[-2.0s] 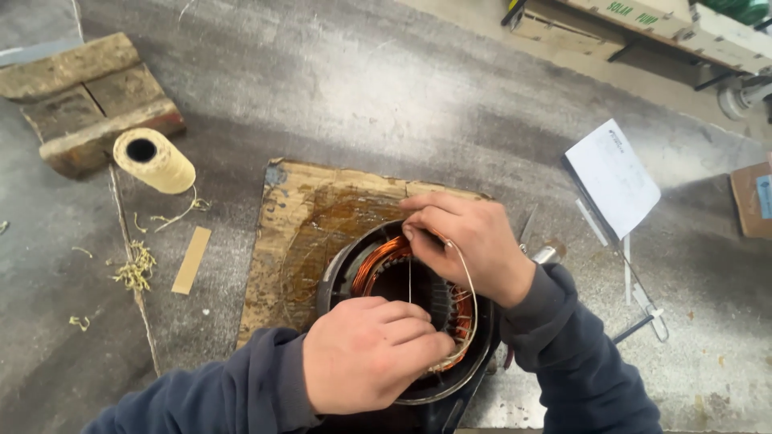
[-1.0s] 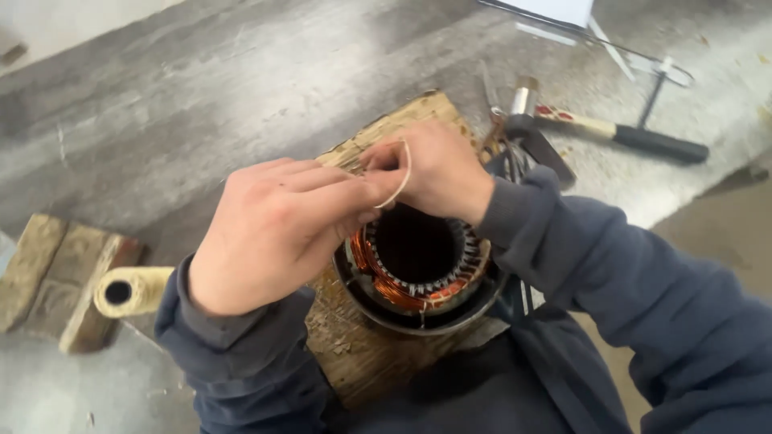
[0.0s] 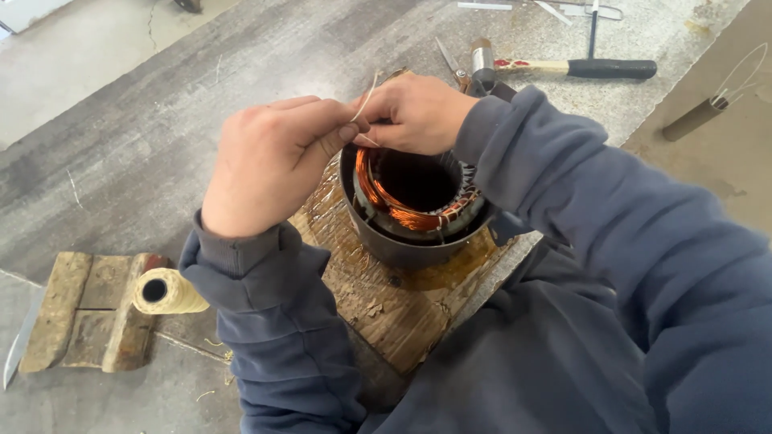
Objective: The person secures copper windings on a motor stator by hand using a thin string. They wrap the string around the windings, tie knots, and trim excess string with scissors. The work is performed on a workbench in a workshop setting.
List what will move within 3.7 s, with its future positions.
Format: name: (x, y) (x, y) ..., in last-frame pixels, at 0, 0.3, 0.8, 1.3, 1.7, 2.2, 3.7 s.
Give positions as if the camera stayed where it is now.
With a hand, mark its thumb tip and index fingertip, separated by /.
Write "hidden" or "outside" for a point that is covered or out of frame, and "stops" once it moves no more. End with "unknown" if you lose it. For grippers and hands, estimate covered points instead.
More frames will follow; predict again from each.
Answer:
thin white lacing string: (358, 115) (352, 110) (348, 108) (342, 103) (334, 106) (333, 110) (306, 146)
copper wire lacing needle: (388, 77) (377, 80) (360, 86) (351, 87) (348, 93) (356, 87) hidden
left hand: (353, 126)/(351, 122) (351, 125)/(347, 119) (348, 122)/(347, 113) (346, 118)/(342, 109) (339, 113)/(340, 107) (344, 120)/(339, 110) (273, 115)/(288, 128)
right hand: (365, 140)/(363, 138) (360, 147)/(360, 141) (363, 139)/(364, 136) (359, 133)/(368, 129) (356, 143)/(364, 133) (353, 135)/(360, 129) (402, 188)/(396, 180)

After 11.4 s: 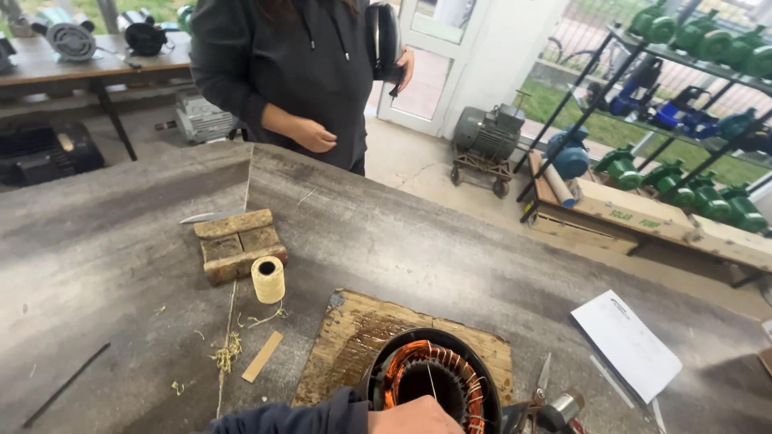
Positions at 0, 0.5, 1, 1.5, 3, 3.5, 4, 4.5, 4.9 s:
thin white lacing string: (432, 383) (429, 378) (435, 389) (429, 380) (419, 379) (440, 367) (430, 340) (420, 335) (414, 337)
copper wire lacing needle: hidden hidden hidden (509, 430) (443, 356) (439, 348) (430, 330) (429, 349) (428, 367)
left hand: outside outside outside outside/(460, 428) (424, 427)/(442, 405) (415, 381)/(435, 358) (411, 352)/(423, 332) (408, 349)/(415, 330) (403, 354)/(406, 308)

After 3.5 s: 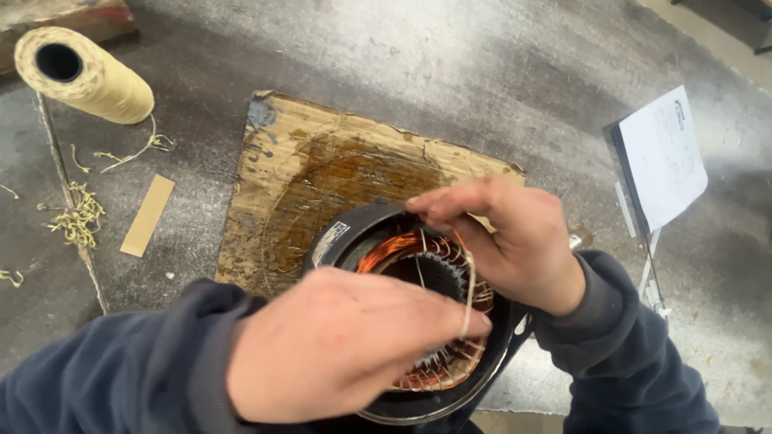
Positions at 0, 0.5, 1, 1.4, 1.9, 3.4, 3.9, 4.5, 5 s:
thin white lacing string: (468, 301) (451, 242) (434, 232) (420, 228) (411, 239) (409, 251) (417, 311) (408, 281) (415, 299)
copper wire lacing needle: (456, 237) (447, 207) (442, 247) (439, 281) (437, 290) (399, 280) (400, 312) (402, 355) (416, 381)
left hand: (428, 350)/(477, 324) (419, 275)/(449, 249) (411, 260)/(427, 229) (397, 256)/(409, 169) (398, 256)/(412, 190) (401, 223)/(417, 177) (419, 299)/(457, 251) (401, 298)/(441, 246) (390, 293)/(438, 267)
right hand: (441, 214)/(444, 210) (425, 209)/(425, 193) (433, 217)/(434, 198) (434, 233)/(432, 215) (416, 250)/(428, 225) (430, 302)/(428, 299) unknown

